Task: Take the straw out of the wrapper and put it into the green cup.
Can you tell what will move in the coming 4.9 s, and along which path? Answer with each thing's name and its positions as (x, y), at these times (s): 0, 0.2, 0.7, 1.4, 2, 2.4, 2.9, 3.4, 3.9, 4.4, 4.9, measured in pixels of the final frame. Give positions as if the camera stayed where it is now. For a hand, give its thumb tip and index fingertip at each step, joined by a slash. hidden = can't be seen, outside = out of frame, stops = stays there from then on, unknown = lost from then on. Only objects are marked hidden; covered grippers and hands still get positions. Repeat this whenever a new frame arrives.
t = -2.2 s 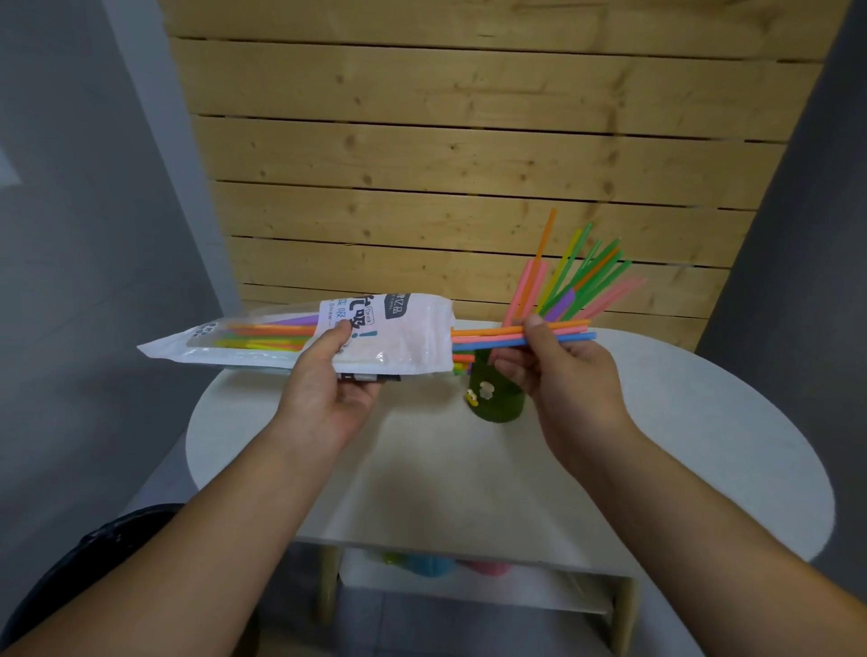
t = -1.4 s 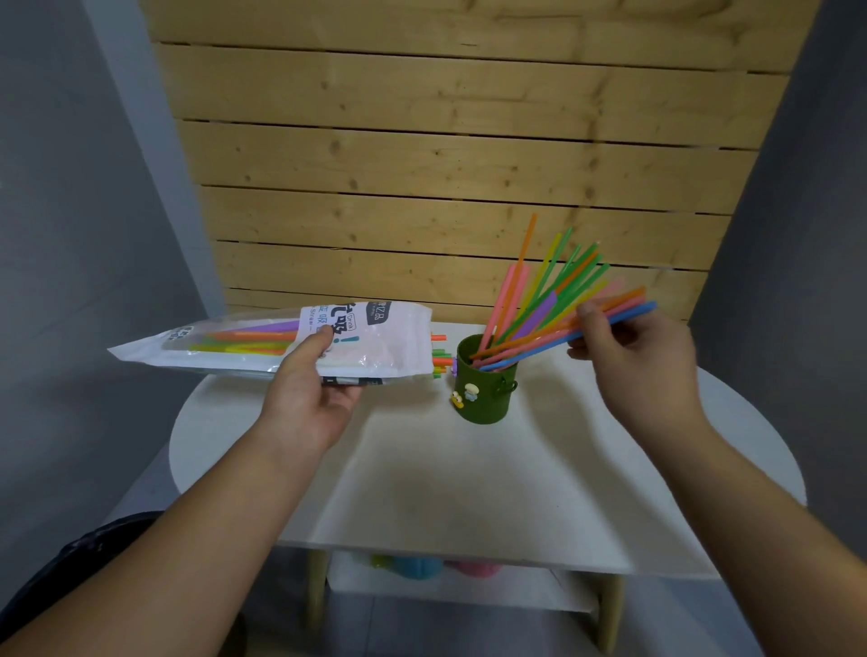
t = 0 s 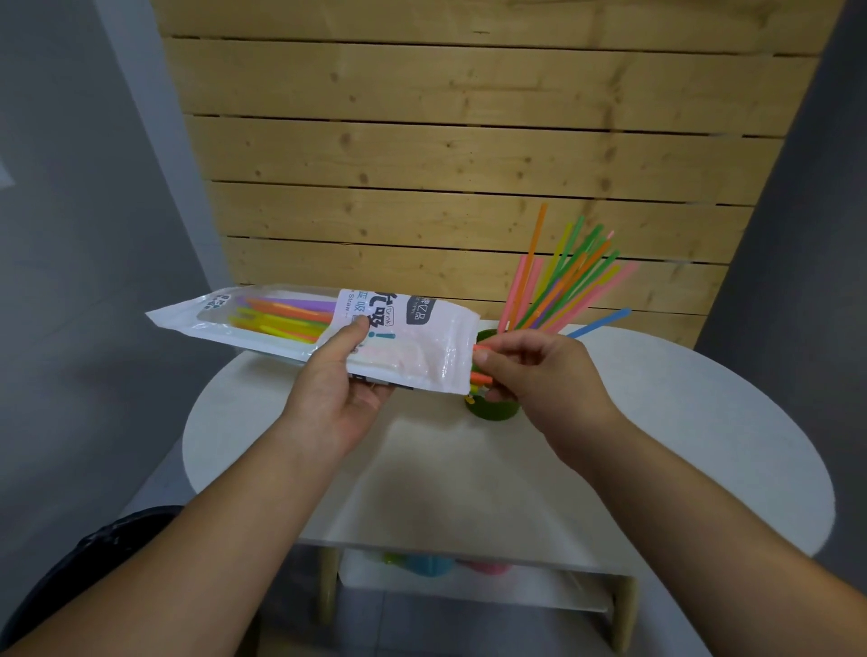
white plastic straw wrapper: (328, 335) (324, 333) (305, 329) (323, 339) (286, 335) (290, 336) (293, 335) (304, 337) (310, 337) (306, 329) (312, 324)
bunch of green, yellow and red straws: (477, 359) (479, 356) (465, 343) (474, 334) (569, 327) (636, 316) (624, 299) (589, 311) (554, 311) (568, 313) (568, 313)
left hand: (380, 320)/(380, 314) (379, 317)/(379, 311) (364, 317)/(360, 310) (378, 325)/(378, 319) (346, 319)/(343, 316) (349, 321)/(346, 317) (352, 320)/(349, 315) (362, 323)/(361, 315) (365, 323)/(363, 318) (365, 315)/(365, 304) (369, 314)/(371, 304)
right hand: (477, 353)/(474, 351) (494, 352)/(490, 351) (525, 325)/(508, 338) (495, 318)/(484, 328) (626, 307)/(612, 312) (689, 283)/(681, 297) (667, 250)/(664, 281) (603, 276)/(598, 289) (530, 311)/(536, 320) (507, 365)/(509, 403) (481, 367)/(477, 366)

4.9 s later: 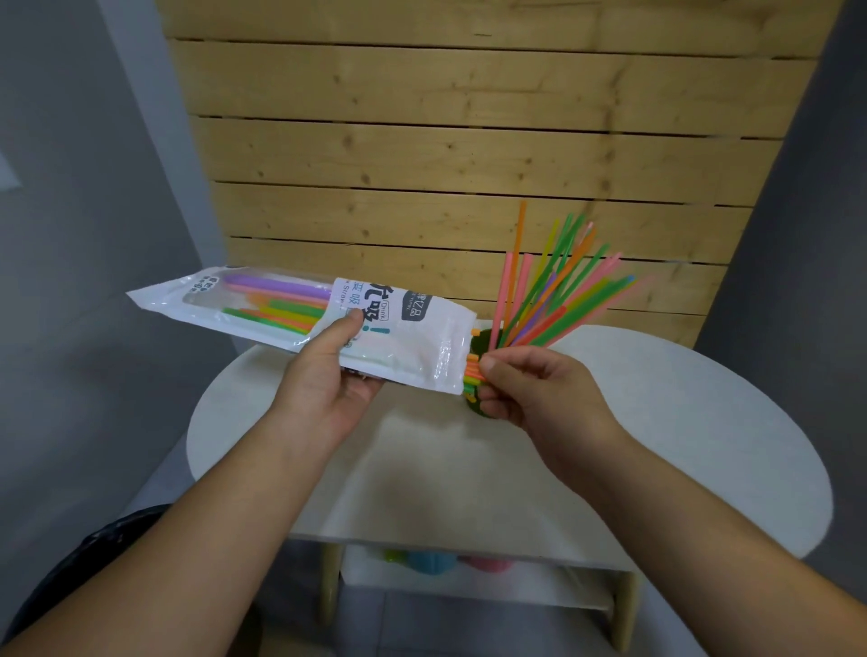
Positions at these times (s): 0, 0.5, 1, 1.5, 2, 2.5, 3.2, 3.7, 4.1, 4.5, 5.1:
white plastic straw wrapper: (317, 322) (300, 331) (304, 335) (302, 342) (290, 341) (281, 341) (287, 342) (297, 342) (294, 342) (299, 343) (316, 337)
bunch of orange-red, green and yellow straws: (473, 373) (455, 355) (453, 352) (473, 347) (540, 339) (569, 333) (642, 317) (575, 317) (565, 316) (574, 317) (580, 312)
left hand: (373, 313)/(374, 303) (356, 317)/(353, 309) (359, 321)/(356, 318) (356, 326)/(353, 326) (342, 327)/(340, 325) (335, 326)/(330, 321) (340, 326)/(336, 325) (350, 327)/(349, 324) (350, 328)/(351, 323) (354, 329)/(355, 323) (370, 326)/(370, 320)
right hand: (484, 365)/(479, 364) (510, 350)/(506, 344) (477, 329)/(465, 316) (545, 315)/(511, 326) (618, 308)/(587, 319) (662, 311)/(632, 323) (722, 272)/(682, 285) (593, 271)/(581, 300) (574, 284)/(572, 291) (564, 298)/(575, 296) (466, 364)/(474, 358)

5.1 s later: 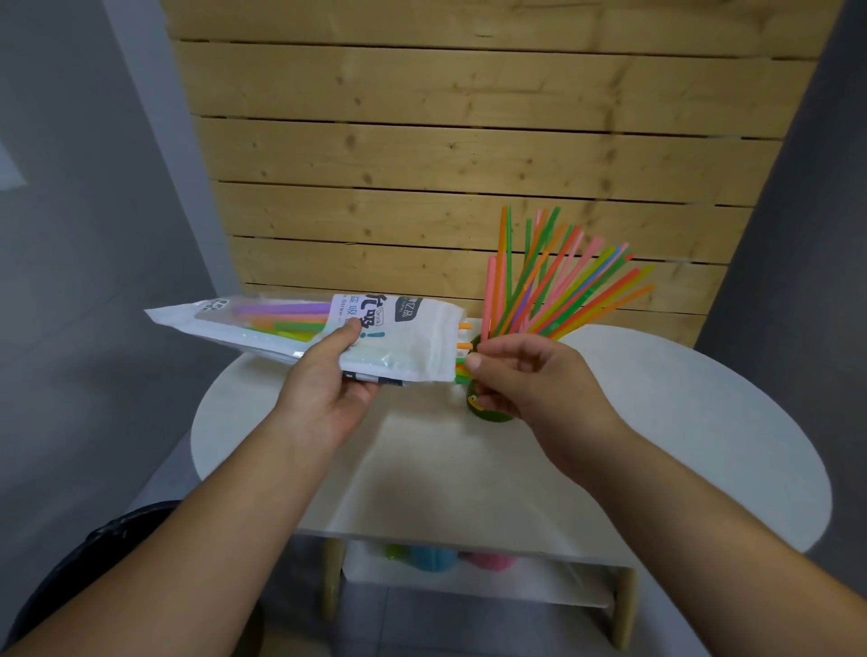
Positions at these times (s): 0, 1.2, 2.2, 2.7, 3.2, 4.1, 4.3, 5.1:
white plastic straw wrapper: (318, 335) (312, 340) (306, 341) (309, 339) (309, 322) (338, 299) (327, 310) (336, 330)
bunch of orange and green straws: (463, 364) (482, 336) (589, 310) (559, 315) (561, 310) hidden hidden hidden
bunch of green, pink and yellow straws: hidden hidden hidden hidden hidden (520, 384) (499, 373) (490, 349)
left hand: (373, 324)/(372, 317) (370, 326)/(368, 324) (360, 327)/(359, 323) (361, 327)/(360, 322) (369, 313)/(370, 299) (409, 316)/(411, 302) (389, 317)/(392, 305) (388, 325)/(389, 316)
right hand: (467, 360)/(475, 355) (540, 309)/(515, 325) (630, 267)/(610, 292) (545, 302)/(548, 319) (514, 360)/(504, 408) (529, 333)/(500, 360) (501, 355)/(488, 365) (532, 325)/(525, 339)

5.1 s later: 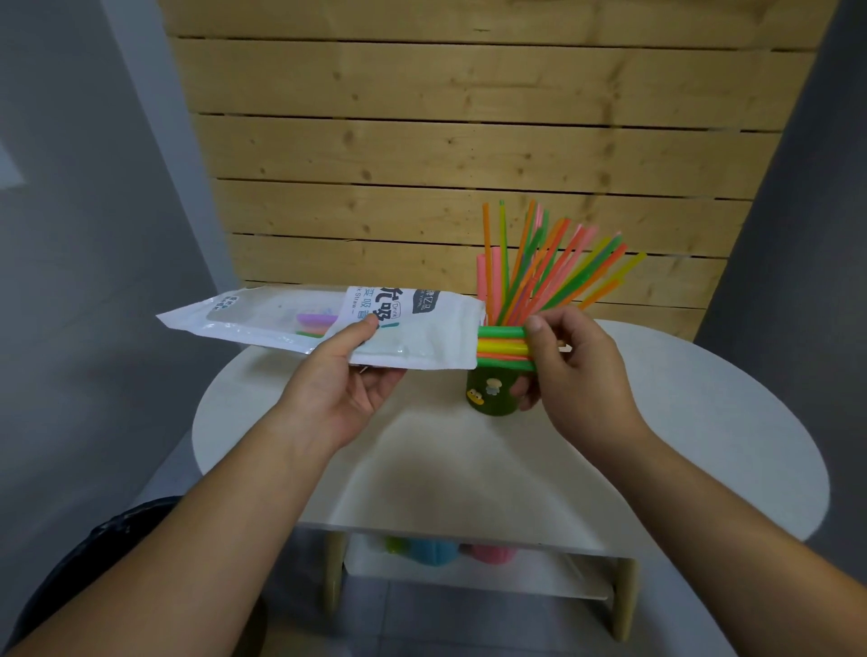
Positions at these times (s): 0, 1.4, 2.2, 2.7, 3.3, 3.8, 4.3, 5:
white plastic straw wrapper: (335, 325) (329, 329) (322, 338) (312, 343) (317, 341) (300, 341) stops
bunch of green, pink and yellow straws: (488, 343) (489, 329) (529, 316) (631, 301) (575, 312) (540, 319) (536, 324) (536, 324)
bunch of orange, blue and green straws: hidden (476, 356) (461, 353) (455, 355) (462, 366) (447, 363) (452, 365) (455, 358)
left hand: (386, 320)/(388, 311) (383, 324)/(383, 321) (374, 332)/(374, 333) (365, 338)/(365, 339) (371, 338)/(369, 337) (356, 335)/(355, 333) stops
right hand: (530, 318)/(523, 332) (544, 312)/(541, 308) (573, 299)/(563, 298) (679, 277)/(666, 287) (585, 282)/(581, 299) (522, 322)/(522, 334) (521, 348)/(516, 383) (503, 341)/(495, 353)

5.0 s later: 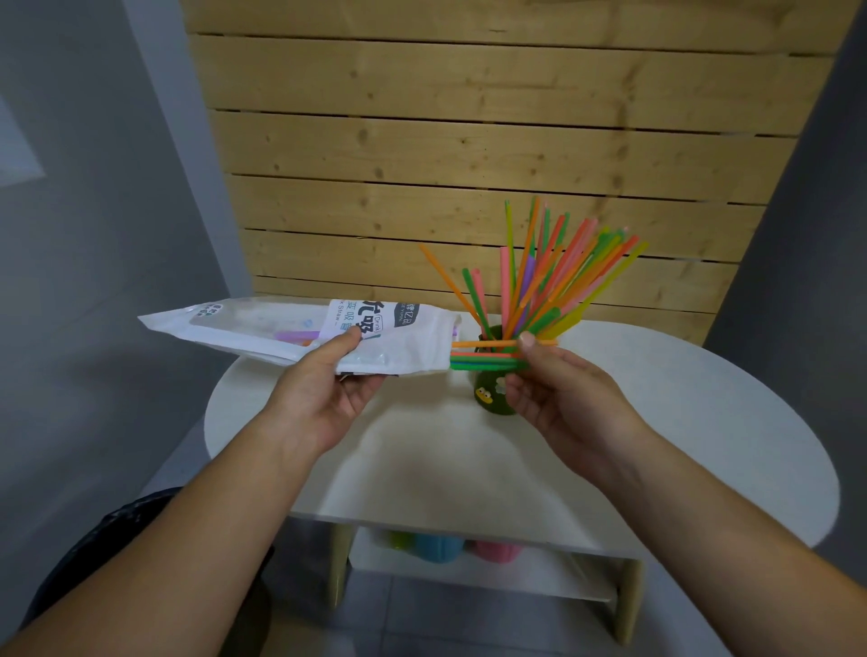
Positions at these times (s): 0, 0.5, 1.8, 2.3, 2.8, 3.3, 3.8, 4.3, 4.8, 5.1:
white plastic straw wrapper: (313, 335) (334, 344) (316, 340) (315, 340) (321, 341) (318, 337) (311, 326) (286, 283) (306, 341) (330, 342)
bunch of orange, blue and green straws: (467, 356) (479, 361) (615, 312) (633, 299) (576, 315) (561, 320) stops
thick purple straw: (305, 336) (320, 347) (310, 344) (308, 344) (314, 344) (312, 340) (312, 335) (451, 407) (531, 333) (590, 326)
left hand: (369, 331)/(368, 325) (382, 343)/(384, 340) (373, 335)/(371, 330) (372, 336)/(372, 333) (378, 337)/(378, 334) (374, 333)/(375, 328) (381, 335)/(385, 322) (366, 326)/(362, 301) (358, 329)/(364, 332) (380, 332)/(384, 333)
right hand: (516, 340)/(508, 352) (496, 341)/(487, 345) (646, 281)/(639, 296) (662, 265)/(652, 280) (585, 285)/(584, 294) (546, 313)/(550, 311) (509, 352)/(489, 393) (461, 376)/(440, 401) (574, 325)/(569, 331) (632, 309)/(632, 317)

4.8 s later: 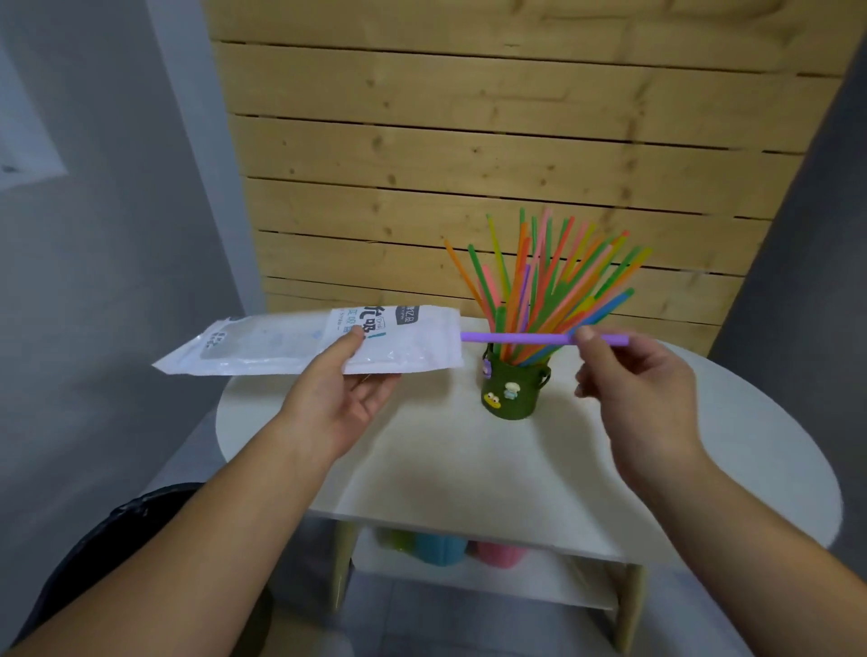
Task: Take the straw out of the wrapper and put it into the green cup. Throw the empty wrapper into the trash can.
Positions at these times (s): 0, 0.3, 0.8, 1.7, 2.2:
white plastic straw wrapper: (321, 341) (344, 342) (343, 343) (294, 413) (155, 598)
thick purple straw: (542, 339) (601, 333) (555, 351) (528, 345) (528, 345)
left hand: (372, 331)/(377, 333) (393, 334)/(396, 335) (391, 337)/(393, 335) (317, 414)/(335, 400) (135, 583)/(187, 614)
right hand: (584, 332)/(579, 337) (641, 318)/(641, 325) (555, 344)/(559, 353) (445, 387)/(402, 421) (231, 534)/(218, 568)

